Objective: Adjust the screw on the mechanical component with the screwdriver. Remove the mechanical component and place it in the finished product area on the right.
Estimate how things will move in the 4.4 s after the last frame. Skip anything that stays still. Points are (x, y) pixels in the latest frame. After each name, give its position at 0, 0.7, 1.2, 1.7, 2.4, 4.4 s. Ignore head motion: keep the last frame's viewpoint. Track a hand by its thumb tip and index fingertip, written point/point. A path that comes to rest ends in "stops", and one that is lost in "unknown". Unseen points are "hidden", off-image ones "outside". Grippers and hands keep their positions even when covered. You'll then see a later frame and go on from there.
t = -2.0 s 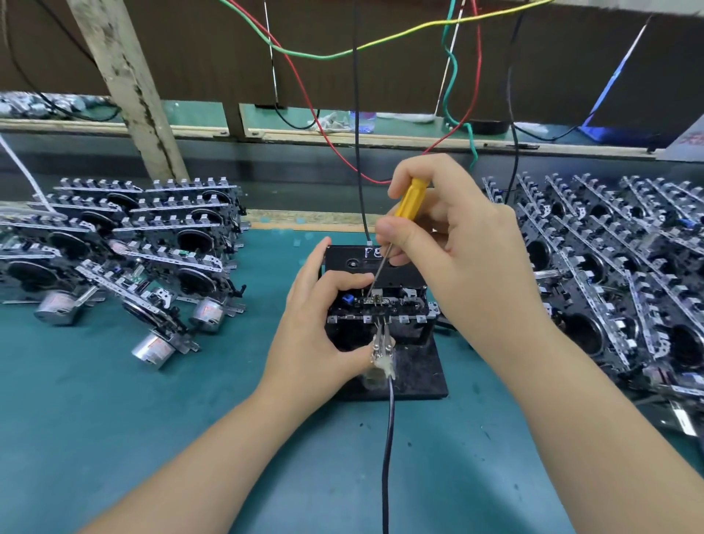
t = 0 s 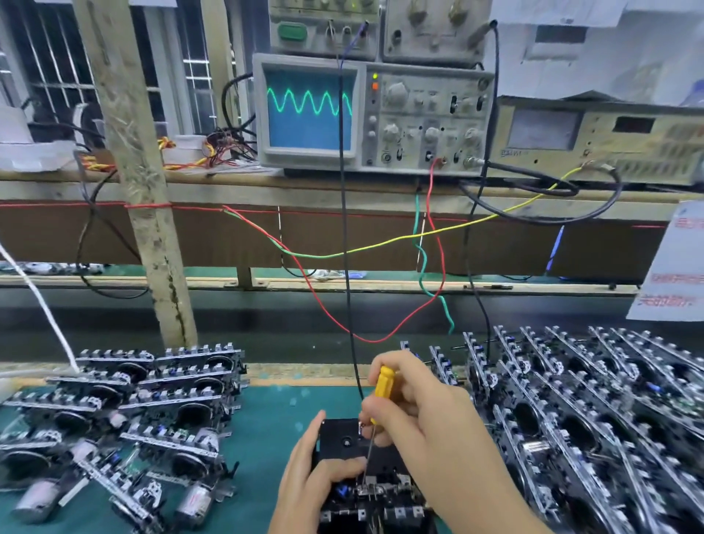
yellow-handled screwdriver: (381, 399) (417, 439) (427, 475) (430, 478) (432, 477) (418, 486)
metal cassette deck mechanism: (372, 495) (372, 495) (372, 495) (372, 495) (372, 495) (363, 479)
metal test clip with black cable: hidden (370, 523) outside outside outside hidden
right hand: (367, 401)/(366, 386) (400, 434)/(399, 430) (394, 528)/(393, 450) (403, 525)/(400, 454) (402, 523)/(401, 456) (391, 511)/(385, 467)

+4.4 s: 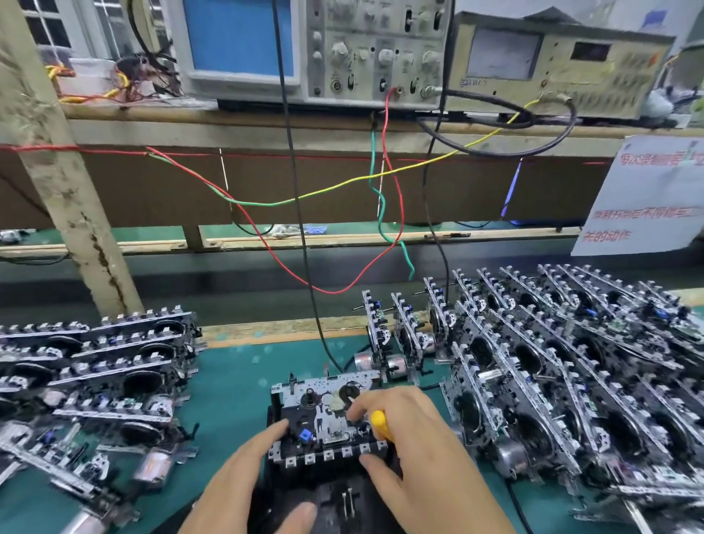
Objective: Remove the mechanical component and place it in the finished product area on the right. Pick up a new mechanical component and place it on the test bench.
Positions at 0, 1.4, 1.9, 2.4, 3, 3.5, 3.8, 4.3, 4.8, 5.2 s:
yellow-handled screwdriver: (381, 424) outside outside (691, 222) (349, 353) (117, 436) (174, 411) (341, 354) (360, 374) (357, 373)
metal cassette deck mechanism: (327, 424) outside outside hidden hidden hidden hidden hidden hidden hidden
metal cassette deck mechanism: (60, 480) (60, 480) (60, 480) (60, 480) (60, 480) (58, 480) (96, 466) (306, 411) (331, 428) (339, 411)
right hand: (355, 450)/(347, 410) outside outside (683, 244)/(693, 238) (324, 394)/(356, 385) (77, 508)/(120, 458) (124, 500)/(171, 448) (318, 454)/(331, 374) (346, 442)/(351, 391) (340, 460)/(325, 376)

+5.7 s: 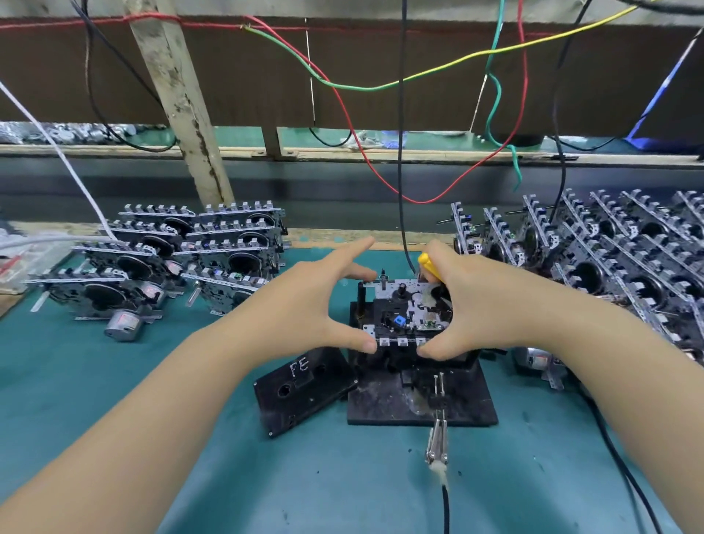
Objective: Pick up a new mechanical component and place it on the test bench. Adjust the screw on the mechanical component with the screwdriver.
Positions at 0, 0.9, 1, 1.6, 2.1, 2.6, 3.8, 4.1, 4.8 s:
yellow-handled screwdriver: (429, 266) (484, 261) (487, 261) (501, 275) (500, 281) (509, 291) (550, 282) (561, 280) (470, 252)
black cassette marked FE: (305, 388) (305, 388) (314, 383) (436, 267) (429, 295) (427, 294) (420, 291) stops
metal cassette deck mechanism: (405, 312) (417, 315) (417, 316) (424, 319) (428, 329) stops
metal test clip with black cable: (438, 445) (438, 445) (438, 445) (438, 445) (438, 445) (438, 445) (434, 385) (434, 371) (435, 375)
left hand: (378, 348)/(376, 230) (343, 401)/(343, 286) (313, 429)/(330, 326) (415, 284)/(432, 259) (417, 350)/(422, 293) (409, 341)/(422, 303) (427, 343)/(406, 268) (442, 367)/(427, 296) (432, 366)/(424, 303)
right hand: (417, 351)/(437, 286) (470, 355)/(482, 281) (470, 355)/(486, 282) (471, 351)/(494, 295) (459, 276)/(495, 297) (477, 281)/(486, 301) unknown

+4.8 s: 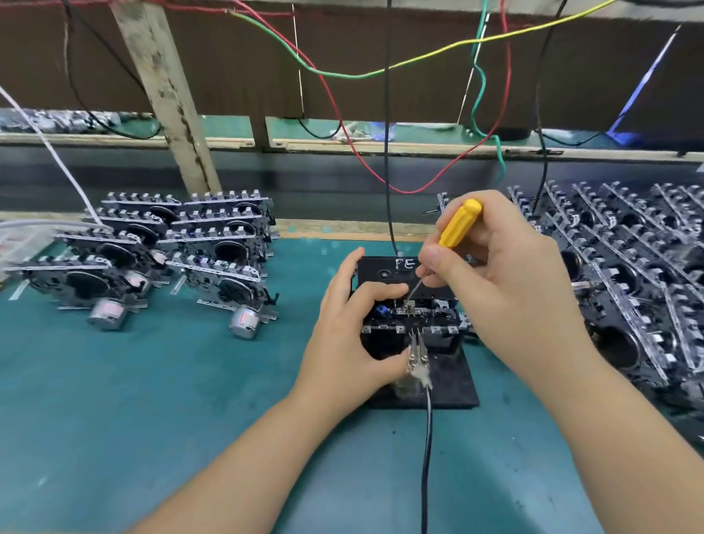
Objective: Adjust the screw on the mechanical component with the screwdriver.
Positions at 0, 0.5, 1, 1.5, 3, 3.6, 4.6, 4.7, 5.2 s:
yellow-handled screwdriver: (451, 237) (448, 235) (441, 225) (435, 232) (430, 225) (420, 231) (489, 310) stops
left hand: (416, 351)/(408, 289) (417, 351)/(413, 292) (421, 350)/(416, 293) (416, 351)/(414, 293) (416, 350)/(411, 291) (421, 354)/(412, 299) (425, 358)/(412, 293) (427, 363)/(414, 296) (420, 359)/(413, 299)
right hand: (428, 248)/(440, 231) (425, 251)/(440, 231) (425, 232)/(424, 197) (418, 237)/(420, 212) (423, 230)/(411, 204) (413, 235)/(397, 210) (447, 341)/(449, 276) (448, 340)/(450, 279) (445, 337)/(456, 282)

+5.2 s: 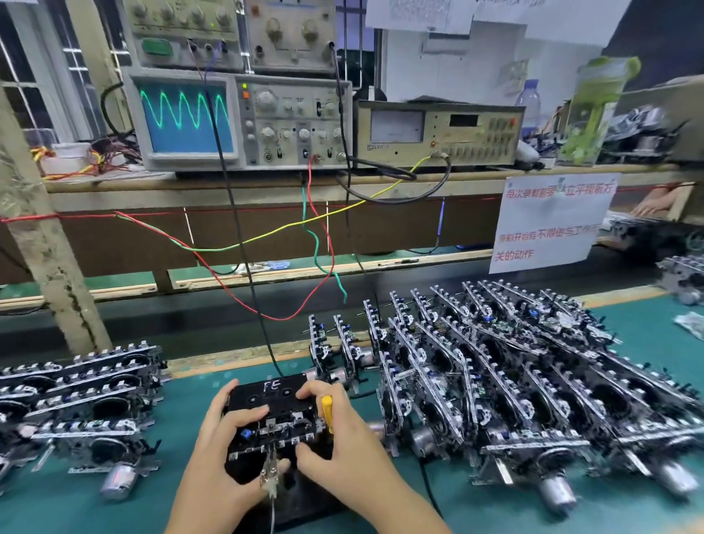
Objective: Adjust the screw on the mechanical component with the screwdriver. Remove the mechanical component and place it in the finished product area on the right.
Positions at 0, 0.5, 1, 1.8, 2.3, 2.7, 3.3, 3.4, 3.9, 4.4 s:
yellow-handled screwdriver: (328, 413) (327, 413) (325, 410) (318, 419) (306, 368) (465, 300) (689, 267) (687, 286) (674, 315) (549, 285)
black cassette marked FE: (269, 400) (269, 400) (269, 400) (174, 443) hidden hidden hidden hidden hidden hidden
metal cassette deck mechanism: (275, 433) (275, 433) (275, 433) (264, 421) (263, 396) (422, 327) (647, 301) (651, 318) (649, 341) (643, 317)
metal test clip with black cable: (269, 473) (270, 474) outside stops
left hand: (291, 471)/(274, 416) (289, 473)/(273, 411) (266, 477)/(271, 408) (182, 445)/(166, 441) (226, 463)/(214, 413) unknown
right hand: (297, 444)/(298, 395) (295, 446)/(298, 396) (292, 439)/(298, 394) (297, 457)/(285, 396) (279, 405)/(285, 383) (403, 329)/(453, 310) (635, 295)/(673, 279) (640, 314)/(671, 305) (653, 340)/(668, 334) (521, 289)/(535, 286)

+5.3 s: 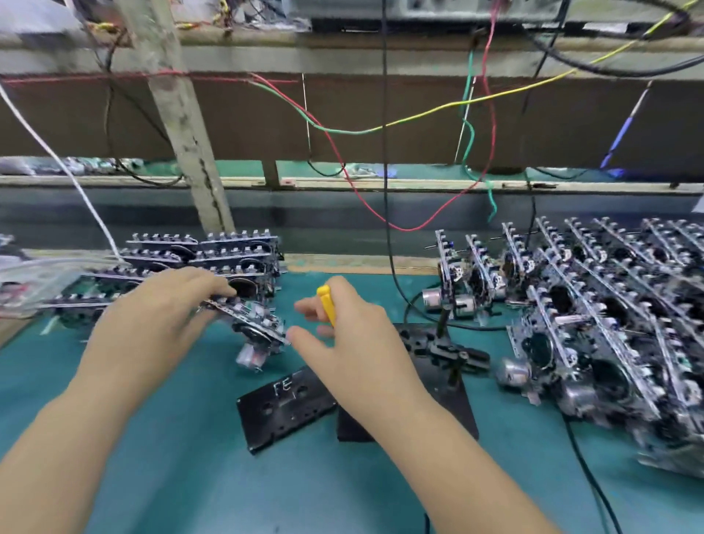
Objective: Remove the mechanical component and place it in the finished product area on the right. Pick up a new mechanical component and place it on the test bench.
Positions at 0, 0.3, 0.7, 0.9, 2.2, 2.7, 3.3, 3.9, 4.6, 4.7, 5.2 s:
yellow-handled screwdriver: (328, 305) (372, 290) (436, 288) (437, 298) (476, 305) (488, 310) (492, 317) (498, 327) (494, 351) (494, 340) (486, 355)
black cassette marked FE: (286, 407) (286, 407) (286, 407) (286, 407) (412, 310) (407, 313) stops
metal cassette deck mechanism: (251, 325) (338, 298) (398, 327) (396, 330) (410, 348) stops
metal test clip with black cable: (419, 458) (419, 458) (419, 458) (419, 458) (419, 458) (419, 458) (419, 458) (415, 399) (413, 374) (413, 374) (412, 393)
left hand: (214, 324)/(230, 300) (289, 260)/(306, 261) (375, 378)/(375, 261) (376, 372)/(373, 264) (406, 326)/(421, 313) (392, 367)/(426, 318) (396, 405)/(411, 329) (426, 394)/(415, 340) (406, 357)/(395, 300) (403, 360)/(394, 298) (424, 395)/(417, 333)
right hand: (284, 327)/(318, 320) (303, 344)/(347, 295) (422, 363)/(443, 309) (413, 371)/(434, 314) (457, 363)/(477, 316) (459, 322)/(475, 316) (465, 328)/(472, 324) (469, 337)/(472, 331) (469, 358)/(459, 357) (461, 348)/(445, 347) (447, 367)/(446, 338)

